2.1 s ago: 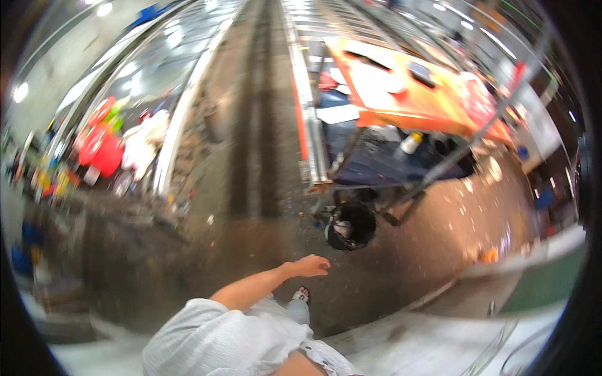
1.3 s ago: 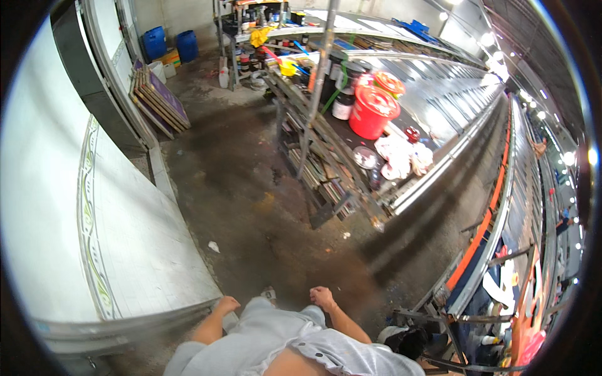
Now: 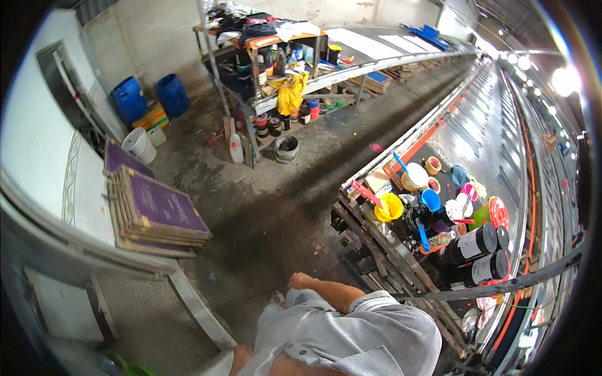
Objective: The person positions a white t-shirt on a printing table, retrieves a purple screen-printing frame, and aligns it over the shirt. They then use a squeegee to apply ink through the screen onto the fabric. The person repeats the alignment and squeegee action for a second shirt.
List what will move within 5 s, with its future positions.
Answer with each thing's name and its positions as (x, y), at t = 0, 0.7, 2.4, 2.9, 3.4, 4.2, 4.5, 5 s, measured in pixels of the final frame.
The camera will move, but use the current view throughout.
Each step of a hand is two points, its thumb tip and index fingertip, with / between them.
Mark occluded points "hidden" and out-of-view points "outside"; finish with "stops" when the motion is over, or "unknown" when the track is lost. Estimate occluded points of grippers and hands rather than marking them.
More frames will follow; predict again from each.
left hand: (251, 344)/(252, 343) (280, 172)/(279, 175) outside unknown
right hand: (289, 286)/(292, 286) (296, 167)/(295, 171) (413, 98)/(412, 99) (413, 101)/(413, 102) (426, 70)/(427, 74) (423, 65)/(423, 69) stops

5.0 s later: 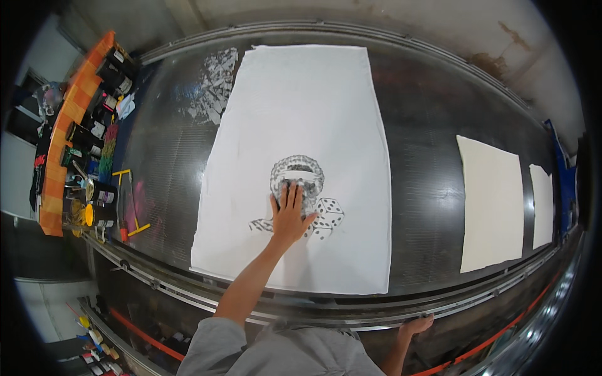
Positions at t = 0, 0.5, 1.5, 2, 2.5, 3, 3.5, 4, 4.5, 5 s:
left hand: (317, 214)/(298, 189) (298, 264)/(283, 241) (274, 294)/(277, 280) (182, 317)/(184, 308) (169, 322)/(169, 312) (156, 317)/(161, 317) (139, 303)/(142, 303) (98, 270)/(100, 270) (99, 261)/(101, 264) (65, 198)/(62, 200)
right hand: (434, 316)/(432, 312) (435, 309)/(432, 308) (328, 314)/(335, 312) (293, 305)/(298, 299) (193, 283)/(204, 283) (147, 272)/(157, 270) (120, 257)/(127, 254) (94, 243)/(98, 242) (94, 215)/(97, 214) (90, 185)/(92, 187)

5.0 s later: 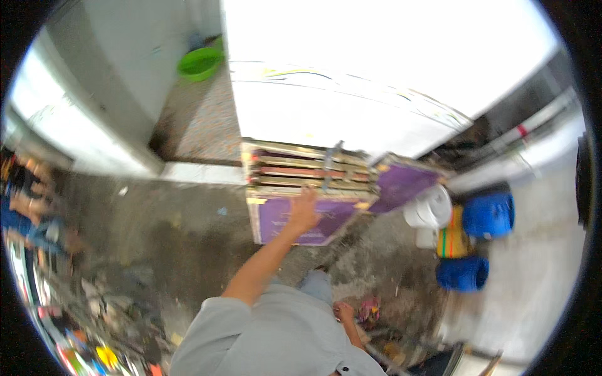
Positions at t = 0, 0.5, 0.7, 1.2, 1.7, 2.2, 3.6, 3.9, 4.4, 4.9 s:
purple printing screen with lettering: (301, 218) (293, 219) (300, 236) (300, 254) (296, 267) (293, 271) (296, 293) (296, 294) (297, 308) (294, 311)
purple printing screen with tan frame: (310, 183) (310, 183) (310, 183) (313, 197) (312, 213) (317, 210) (302, 256) (299, 259) (299, 291) (295, 296)
purple printing screen with red frame and statue design: (310, 173) (310, 173) (310, 173) (310, 173) (310, 173) (310, 173) (316, 192) (317, 222) (314, 231) (316, 228)
left hand: (320, 215)/(314, 190) (321, 210)/(306, 199) (316, 231)/(306, 225) (300, 254)/(284, 256) (280, 270)/(271, 277) (278, 280)/(272, 284) (274, 272)/(268, 282) (275, 273)/(269, 281) (273, 283)/(266, 288) (271, 284)/(265, 292)
right hand: (338, 304)/(335, 304) (390, 222)/(388, 225) (395, 196)/(395, 198) (355, 188)/(353, 177) (355, 227)/(355, 220) (354, 220)/(354, 214) (354, 188)/(355, 177) (354, 240)/(356, 230) (350, 274)/(350, 263) (350, 273)/(350, 264)

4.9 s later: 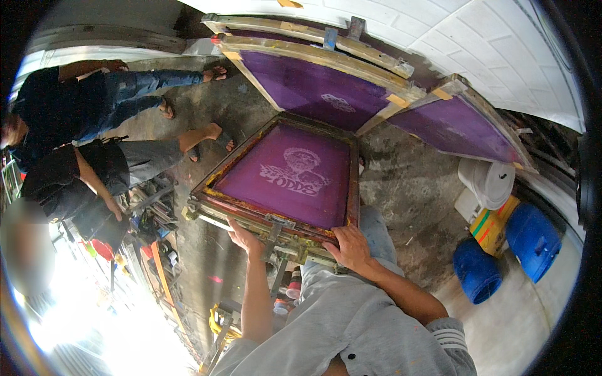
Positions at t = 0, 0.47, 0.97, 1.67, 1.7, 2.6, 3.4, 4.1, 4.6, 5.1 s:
purple printing screen with lettering: (266, 240) (265, 241) (265, 240) (266, 230) (267, 229) (274, 220) (272, 210) (270, 203) (282, 189) (345, 169)
purple printing screen with tan frame: (266, 229) (267, 230) (265, 229) (267, 219) (267, 218) (283, 186) (288, 171) (291, 159) (293, 163) (343, 130)
purple printing screen with red frame and statue design: (290, 174) (291, 169) (294, 164) (299, 159) (299, 158) (296, 151) (371, 179) (446, 220) (465, 297) (449, 298)
left hand: (228, 217)/(230, 217) (228, 217)/(230, 217) (227, 215)/(232, 215) (227, 205)/(230, 210) (227, 204)/(230, 210) (228, 193)/(232, 196) (237, 179)/(231, 186) (243, 171)/(231, 178) (251, 137)/(244, 145) (303, 83)/(245, 92)
right hand: (325, 246)/(335, 231) (326, 244)/(336, 229) (327, 243)/(337, 231) (329, 238)/(340, 223) (330, 237)/(341, 222) (352, 185)/(353, 172) (434, 196)/(433, 187) (466, 271)/(471, 266) (451, 295)/(457, 292) (444, 305)/(452, 298)

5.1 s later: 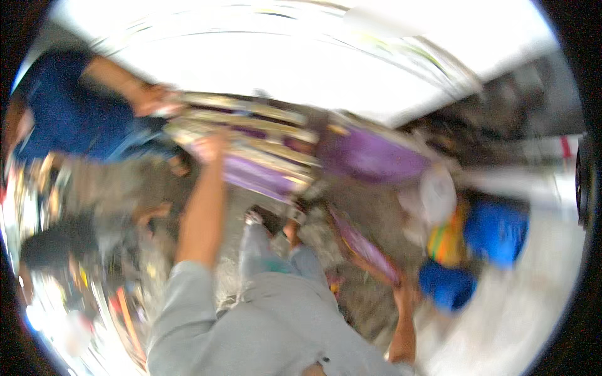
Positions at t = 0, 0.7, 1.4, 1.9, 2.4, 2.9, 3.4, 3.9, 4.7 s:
purple printing screen with lettering: (249, 174) (208, 228) hidden hidden hidden hidden hidden hidden hidden
purple printing screen with red frame and statue design: (365, 249) (269, 279) (157, 296) (143, 338) outside outside outside outside outside
left hand: (221, 128)/(190, 136) (205, 270)/(210, 274) (148, 311)/(160, 301) (137, 347)/(140, 347) outside outside outside outside outside
right hand: (394, 284)/(400, 277) (254, 268)/(253, 258) (154, 284)/(150, 280) (142, 307)/(138, 308) (138, 332)/(141, 330) outside outside outside outside

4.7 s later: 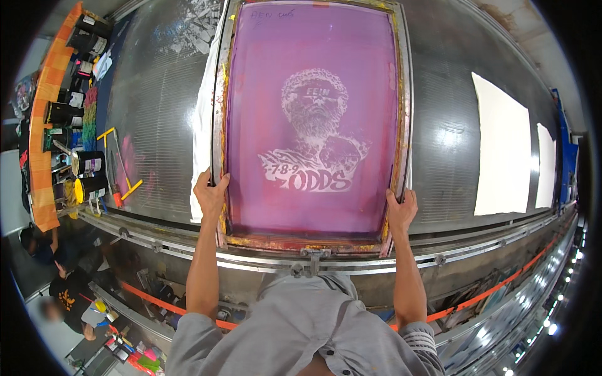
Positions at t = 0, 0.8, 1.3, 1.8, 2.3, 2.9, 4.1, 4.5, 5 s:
purple printing screen with red frame and statue design: (312, 122) (307, 129) (303, 132) (300, 138) (295, 141) (291, 143) (314, 140) (299, 140) (292, 126)
left hand: (227, 176)/(219, 173) (219, 184)/(204, 177) (214, 189)/(200, 177) (213, 187)/(198, 177) (196, 185)/(196, 181) (197, 185)/(196, 181) unknown
right hand: (391, 190)/(401, 197) (387, 197)/(403, 187) (387, 201)/(403, 191) (387, 198)/(401, 190) (386, 196)/(400, 189) (387, 196)/(402, 191) (386, 196)/(399, 190) (384, 199)/(397, 190) (375, 203)/(390, 195)

